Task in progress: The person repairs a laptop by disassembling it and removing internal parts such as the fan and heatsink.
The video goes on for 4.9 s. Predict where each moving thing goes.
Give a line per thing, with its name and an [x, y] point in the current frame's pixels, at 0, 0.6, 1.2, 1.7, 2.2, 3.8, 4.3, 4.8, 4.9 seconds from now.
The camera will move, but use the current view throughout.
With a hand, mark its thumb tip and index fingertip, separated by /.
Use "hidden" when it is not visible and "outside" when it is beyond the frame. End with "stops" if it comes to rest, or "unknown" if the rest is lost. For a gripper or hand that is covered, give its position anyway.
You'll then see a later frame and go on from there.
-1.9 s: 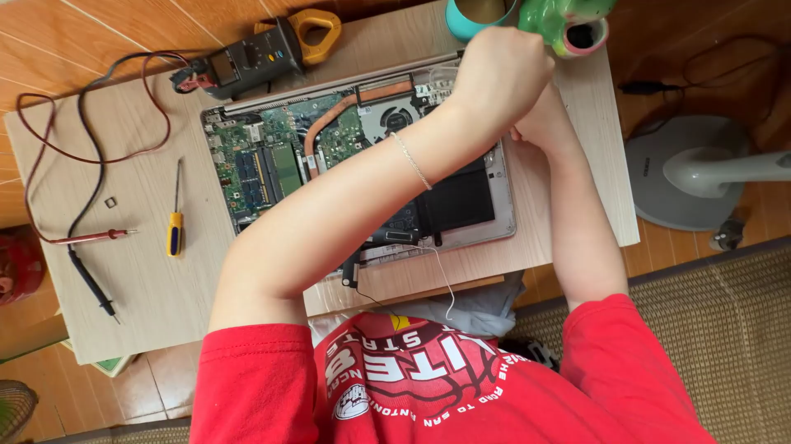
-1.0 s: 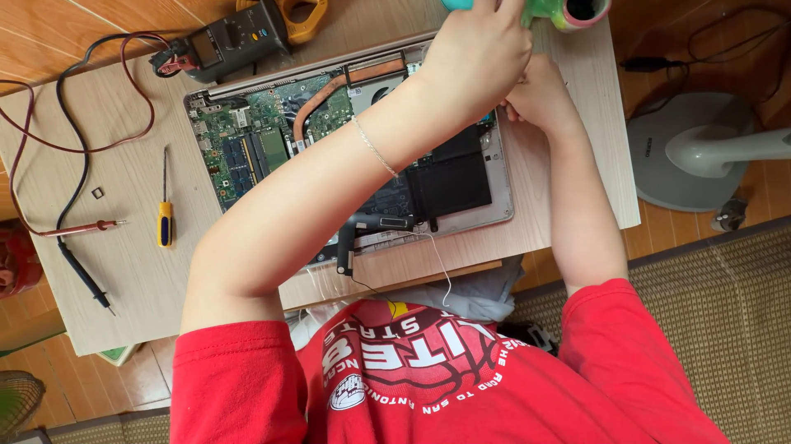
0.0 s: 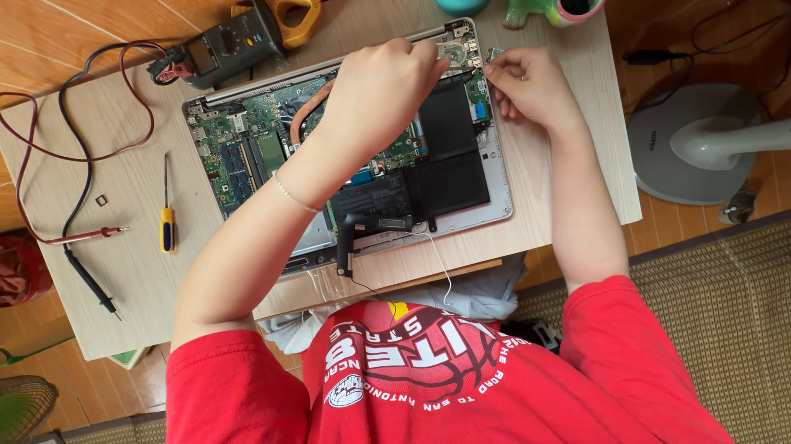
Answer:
red and yellow screwdriver: [442, 68] [318, 132] [293, 147] [296, 148] [303, 149] [308, 150] [307, 152] [309, 149] [320, 154]
left hand: [446, 64]/[416, 69] [308, 132]/[312, 127] [279, 146]/[288, 140] [283, 146]/[292, 139] [291, 148]/[299, 141] [298, 147]/[304, 141] [298, 149]/[304, 143] [305, 151]/[307, 140] [320, 158]/[319, 145]
right hand: [486, 69]/[486, 75] [478, 78]/[483, 71] [488, 78]/[495, 72] [489, 78]/[493, 74] [488, 79]/[495, 80] [497, 77]/[504, 83] unknown

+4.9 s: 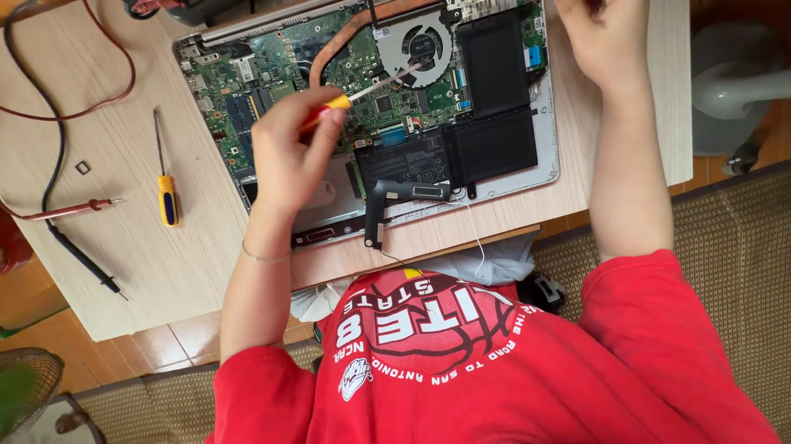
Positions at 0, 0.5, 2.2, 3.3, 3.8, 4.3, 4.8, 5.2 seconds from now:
red and yellow screwdriver: [339, 105] [398, 89] [397, 99] [399, 98] [402, 101] [417, 122] [198, 128] [263, 217]
left hand: [339, 109]/[336, 93] [398, 90]/[394, 84] [395, 98]/[395, 90] [395, 98]/[394, 90] [397, 102]/[397, 93] [412, 119]/[412, 116] [219, 141]/[212, 138] [267, 220]/[265, 208]
right hand: [566, 3]/[569, 10] [543, 19]/[551, 26] [538, 81]/[544, 67] [535, 80]/[529, 57] [545, 66]/[537, 54] [544, 76]/[544, 61] [550, 47]/[553, 43] [565, 31]/[568, 27]

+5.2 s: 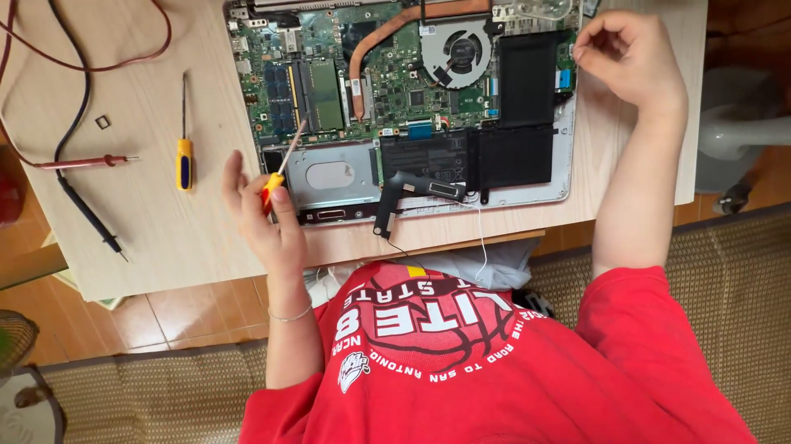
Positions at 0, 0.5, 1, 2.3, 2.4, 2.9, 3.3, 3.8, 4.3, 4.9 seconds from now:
red and yellow screwdriver: [274, 183] [295, 201] [329, 185] outside hidden hidden hidden hidden hidden hidden
left hand: [279, 185]/[277, 175] [297, 204]/[298, 196] [333, 192]/[331, 174] [378, 66]/[373, 47] [404, 69]/[395, 49] [428, 39]/[434, 26] [433, 34]/[435, 21] [442, 48]/[446, 24] [438, 47]/[443, 29] [437, 40]/[438, 36]
right hand: [577, 56]/[581, 52] [592, 39]/[592, 43] [508, 57]/[511, 50] [431, 75]/[425, 54] [434, 77]/[430, 54] [435, 79]/[436, 48] [436, 77]/[432, 46] [437, 76]/[440, 35] stops

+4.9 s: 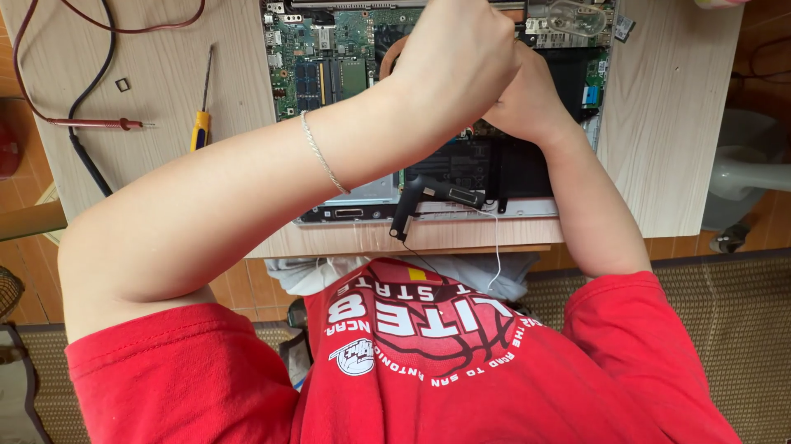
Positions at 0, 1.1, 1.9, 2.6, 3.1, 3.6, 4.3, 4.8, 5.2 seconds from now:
red and yellow screwdriver: hidden hidden hidden hidden [418, 55] [486, 26] [461, 29] [470, 42] hidden
small clear plastic tray: [576, 19] [576, 19] [576, 19] [576, 19] [576, 19] [579, 27] [570, 29] [562, 30] [555, 21]
left hand: [470, 69]/[471, 65] [468, 55]/[473, 50] [475, 56]/[483, 48] [450, 66]/[454, 61] [418, 34]/[390, 40] [491, 9]/[475, 15] [471, 24]/[458, 22] [447, 46]/[455, 37] [514, 29]/[513, 26]
right hand: [461, 93]/[468, 58] [464, 101]/[469, 69] [466, 99]/[470, 71] [464, 97]/[469, 81] [467, 92]/[462, 74] [597, 31]/[620, 3] [562, 44]/[579, 12] [580, 41]/[555, 32] [571, 46]/[545, 47]

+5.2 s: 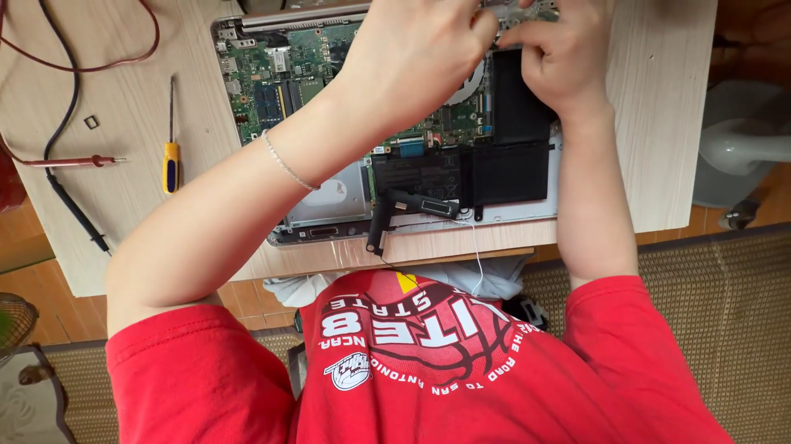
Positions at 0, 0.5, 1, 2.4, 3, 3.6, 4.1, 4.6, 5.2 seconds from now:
small clear plastic tray: [519, 15] [526, 4] [538, 4] [536, 0] outside [531, 4] [538, 3] hidden hidden
left hand: [458, 44]/[457, 39] [467, 35]/[462, 28] [484, 32]/[485, 16] [479, 39]/[479, 24] [509, 39]/[503, 33] [471, 49]/[473, 36] [488, 45]/[490, 37] [558, 0]/[561, 0] [552, 1]/[555, 6]
right hand: [536, 42]/[508, 47] [538, 37]/[511, 42] [536, 39]/[526, 40] [531, 33]/[525, 43] [524, 25]/[520, 28] [533, 40]/[522, 41] [533, 34]/[522, 41] [517, 25]/outside [501, 22]/[521, 14]

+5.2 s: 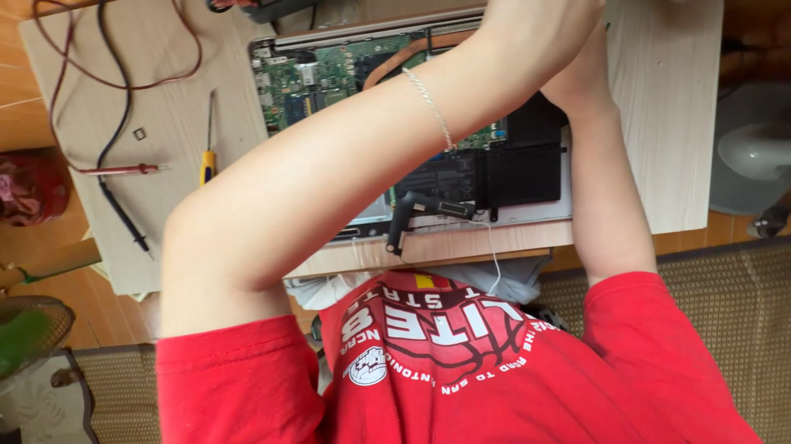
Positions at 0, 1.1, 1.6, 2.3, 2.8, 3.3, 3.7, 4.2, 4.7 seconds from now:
left hand: [551, 30]/[554, 35] [568, 40]/[568, 34] [574, 28]/[570, 24] [569, 23]/[563, 28] [570, 20]/[565, 22] [556, 25]/[557, 19] [541, 6]/[539, 6] [549, 35]/[545, 33] [511, 43]/[515, 35]
right hand: [504, 49]/[523, 42] [509, 42]/outside [514, 48]/[530, 9] [517, 44]/[531, 9] [516, 37]/[525, 1] [522, 44]/[532, 2] [522, 54]/[524, 39] [519, 48]/[527, 25] [528, 51]/[524, 38]

